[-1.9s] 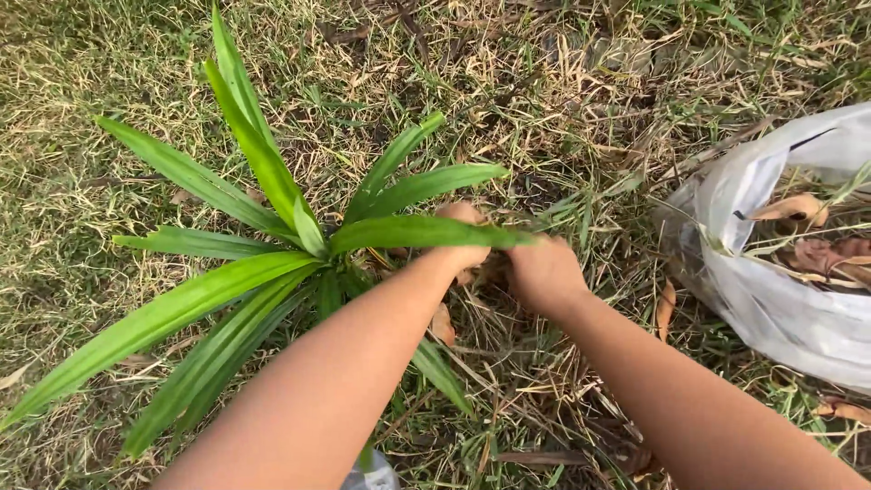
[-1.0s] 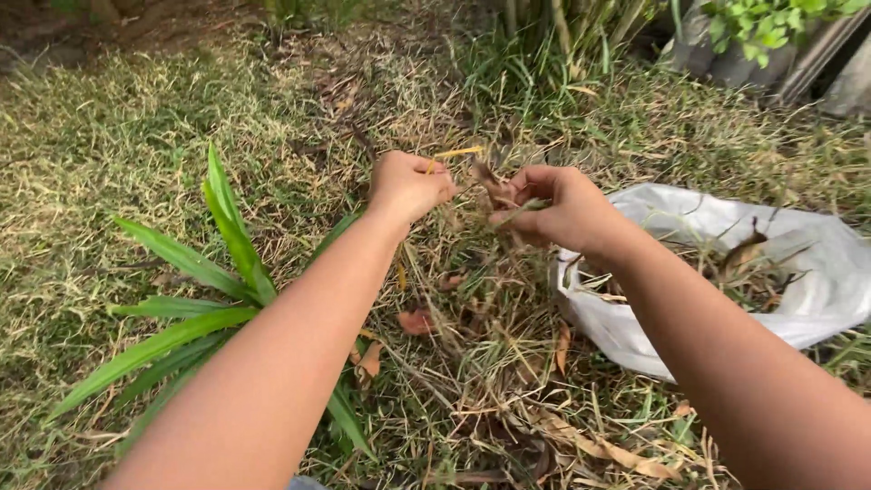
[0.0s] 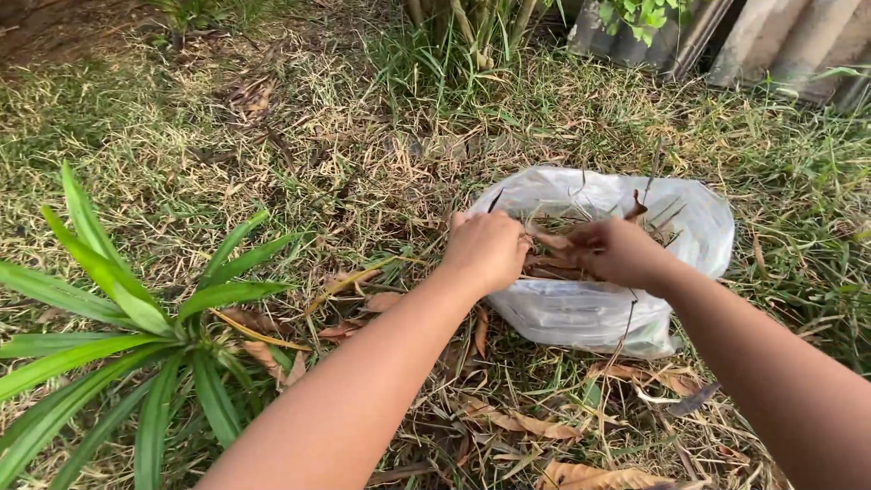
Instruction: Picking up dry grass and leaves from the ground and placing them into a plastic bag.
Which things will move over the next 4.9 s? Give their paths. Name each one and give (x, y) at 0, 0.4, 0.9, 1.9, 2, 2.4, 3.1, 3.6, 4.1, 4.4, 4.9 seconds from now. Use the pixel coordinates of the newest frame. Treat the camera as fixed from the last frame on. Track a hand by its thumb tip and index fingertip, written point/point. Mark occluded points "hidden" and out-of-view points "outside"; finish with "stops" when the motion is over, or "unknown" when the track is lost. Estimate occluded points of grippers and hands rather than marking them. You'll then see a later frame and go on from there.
broad brown dry leaf: (385, 301) (385, 301) (397, 289) (383, 137) (413, 134) (535, 195) (575, 242) (566, 250) stops
dry stalk with grass: hidden hidden hidden hidden hidden hidden hidden hidden hidden (440, 276) (435, 162)
left hand: (524, 245)/(516, 246) (427, 165)/(426, 162) (397, 297)/(401, 274) (386, 111)/(390, 120) (402, 110)/(399, 113) (500, 193)/(499, 186) (532, 235)/(530, 214) (383, 205)/(385, 197) (383, 249)/(409, 235) (379, 264)/(393, 242) (384, 151)/(386, 141)
right hand: (575, 260)/(564, 243) (549, 196)/(561, 173) (410, 295)/(425, 284) (418, 156)/(423, 150) (456, 135)/(453, 133) (591, 203)/(581, 199) (608, 230)/(602, 226) (422, 195)/(415, 180) (443, 283)/(451, 261) (447, 302)/(444, 277) (427, 190)/(436, 181)

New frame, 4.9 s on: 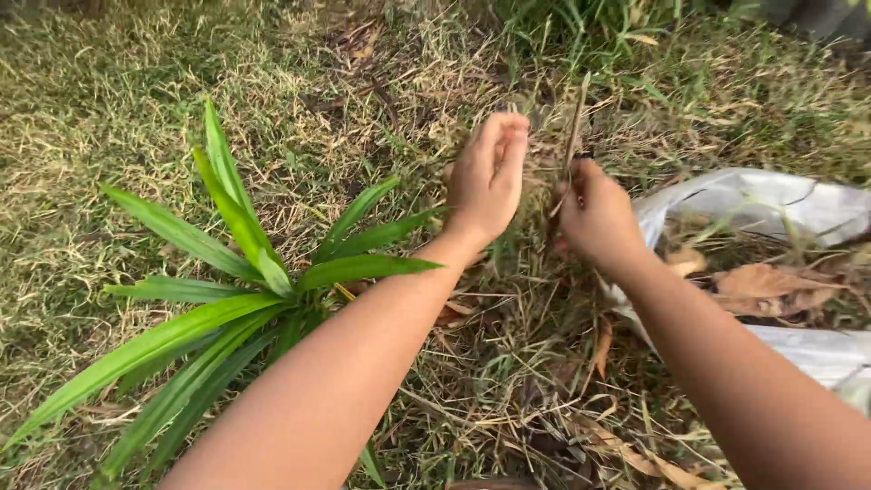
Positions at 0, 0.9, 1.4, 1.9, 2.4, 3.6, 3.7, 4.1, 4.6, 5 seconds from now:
dry stalk with grass: (572, 157) (783, 281) (744, 263) hidden hidden hidden hidden hidden hidden hidden
narrow dry leaf with grass: hidden hidden hidden hidden (452, 262) (497, 154) (521, 141) (690, 130) (790, 227) (754, 270)
left hand: (524, 140)/(522, 127) (731, 275)/(747, 260) (681, 232)/(716, 231) (448, 228)/(451, 213) (438, 274)/(435, 230) (471, 170)/(477, 146) (489, 159)/(494, 135) (649, 156)/(652, 115) (747, 242)/(755, 212) (682, 268)/(717, 243)
right hand: (557, 189)/(567, 179) (821, 294)/(798, 270) (805, 287)/(787, 268) (569, 194)/(567, 175) (464, 260)/(462, 247) (502, 169)/(515, 150) (524, 153)/(535, 134) (704, 155)/(717, 128) (802, 252)/(799, 225) (797, 291)/(790, 263)

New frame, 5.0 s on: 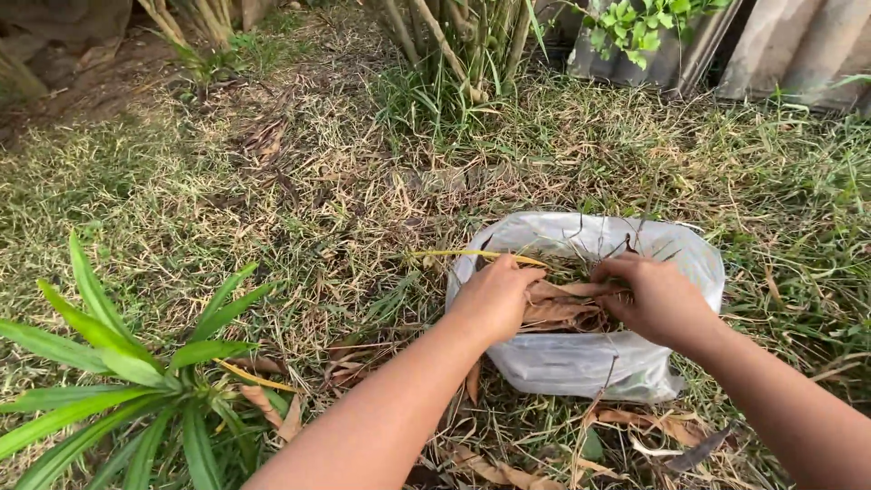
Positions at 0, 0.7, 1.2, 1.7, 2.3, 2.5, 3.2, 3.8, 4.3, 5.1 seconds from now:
narrow dry leaf with grass: (572, 290) (552, 284) (539, 280) (539, 280) (539, 280) (539, 280) (539, 280) hidden hidden hidden
bundle of dark twigs and leaves: hidden hidden (352, 323) (359, 314) (316, 261) (302, 240) (535, 118) (605, 244) (586, 285) (603, 277)
left hand: (516, 298)/(539, 273) (352, 289)/(357, 277) (351, 337)/(355, 325) (365, 340)/(364, 330) (323, 272)/(314, 260) (304, 249)/(298, 231) (514, 144)/(504, 122) (593, 264)/(569, 236) (552, 298)/(556, 260) (576, 295)/(541, 267)
right hand: (604, 302)/(598, 279) (417, 258)/(405, 237) (375, 334)/(365, 323) (379, 340)/(379, 311) (356, 275)/(362, 253) (347, 257)/(355, 227) (557, 137)/(584, 135) (627, 247)/(634, 225) (616, 304)/(616, 284) (617, 272)/(623, 237)

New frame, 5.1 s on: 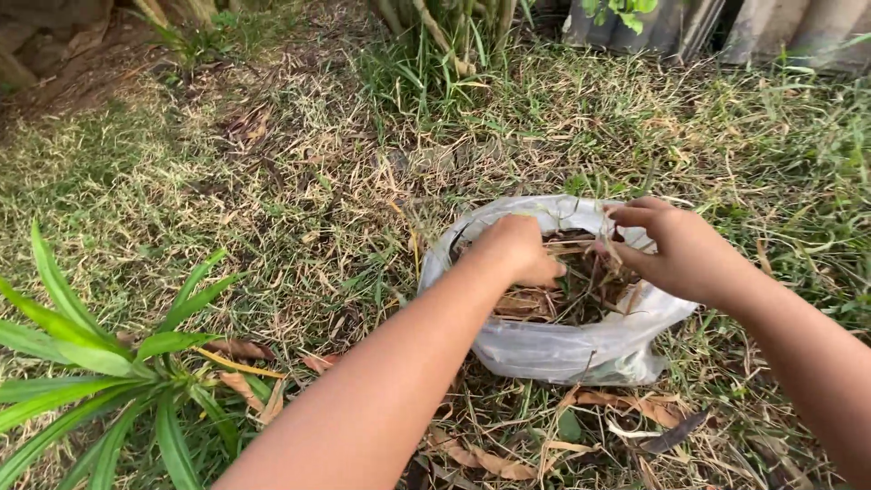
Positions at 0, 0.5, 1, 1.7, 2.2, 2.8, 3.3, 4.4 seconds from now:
bundle of dark twigs and leaves: (582, 259) (627, 256) stops
clump of long dry grass: hidden hidden outside outside outside (786, 177) (745, 172) outside
left hand: (559, 277)/(526, 249) (677, 182)/(671, 139) outside outside outside (689, 71)/(700, 71) (730, 115)/(746, 115) (630, 223)/(630, 207)
right hand: (600, 253)/(609, 217) outside/(867, 73) outside outside outside outside (809, 245)/outside outside

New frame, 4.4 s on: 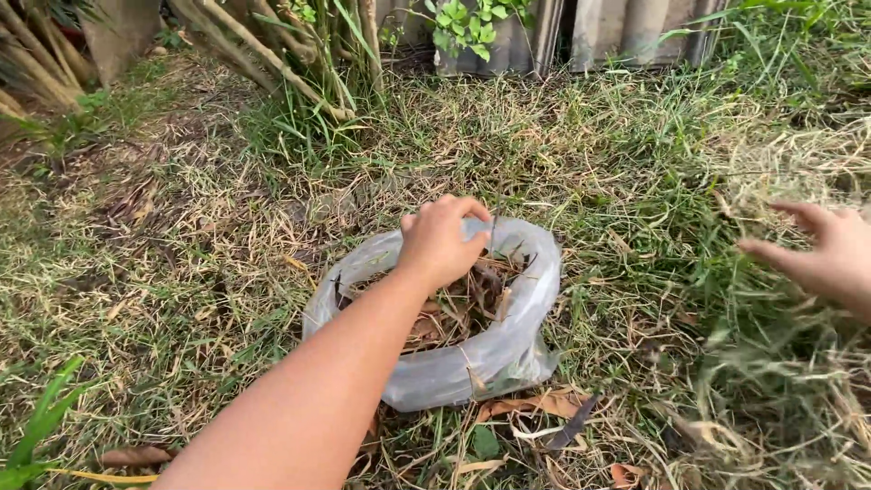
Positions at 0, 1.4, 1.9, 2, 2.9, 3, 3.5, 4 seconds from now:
white plastic bag: (438, 316) (600, 247) (467, 184) (468, 195) (518, 246) stops
left hand: (489, 238)/(488, 223) (468, 201)/(472, 176) (304, 132)/(305, 89) (284, 163)/(286, 118) (186, 309)/(177, 292) (190, 341)/(182, 325) (203, 387)/(207, 349) (211, 354)/(211, 340)
right hand: (746, 254)/(782, 212) (717, 176)/(743, 163) (564, 94)/(571, 66) (546, 100)/(548, 75) (195, 266)/(192, 219) (178, 325)/(168, 277) (255, 421)/(262, 387) (256, 361)/(254, 344)

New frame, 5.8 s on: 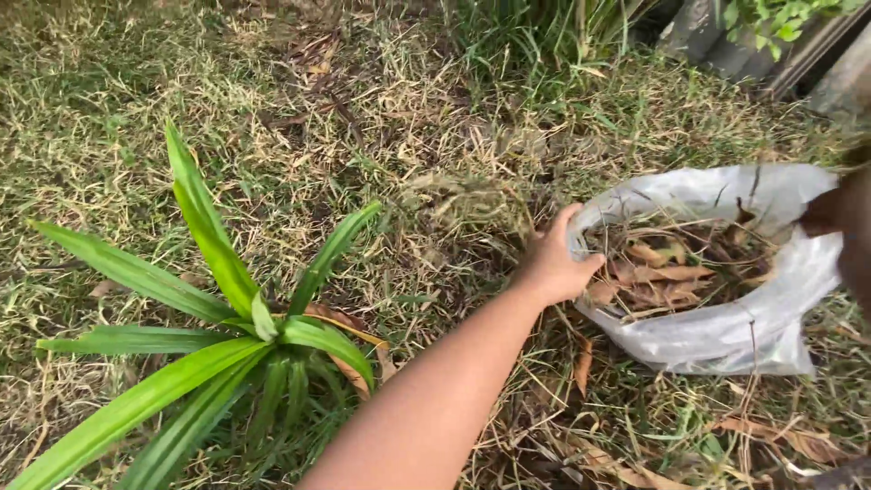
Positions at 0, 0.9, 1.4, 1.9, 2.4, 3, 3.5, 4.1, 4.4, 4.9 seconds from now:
white plastic bag: (701, 269) (674, 250) stops
bunch of brown and yellow leaves with grass: (340, 324) (340, 324) (340, 324) (352, 273) (379, 227) (431, 194) (453, 276) (447, 281) (454, 274) (496, 213)
left hand: (602, 260)/(575, 202) (487, 239)/(471, 220) (333, 292)/(338, 263) (342, 287)/(344, 258) (368, 231)/(366, 195) (393, 262)/(383, 225) (404, 286)/(416, 240) (413, 278)/(427, 259) (412, 261)/(413, 262) (466, 189)/(463, 177)

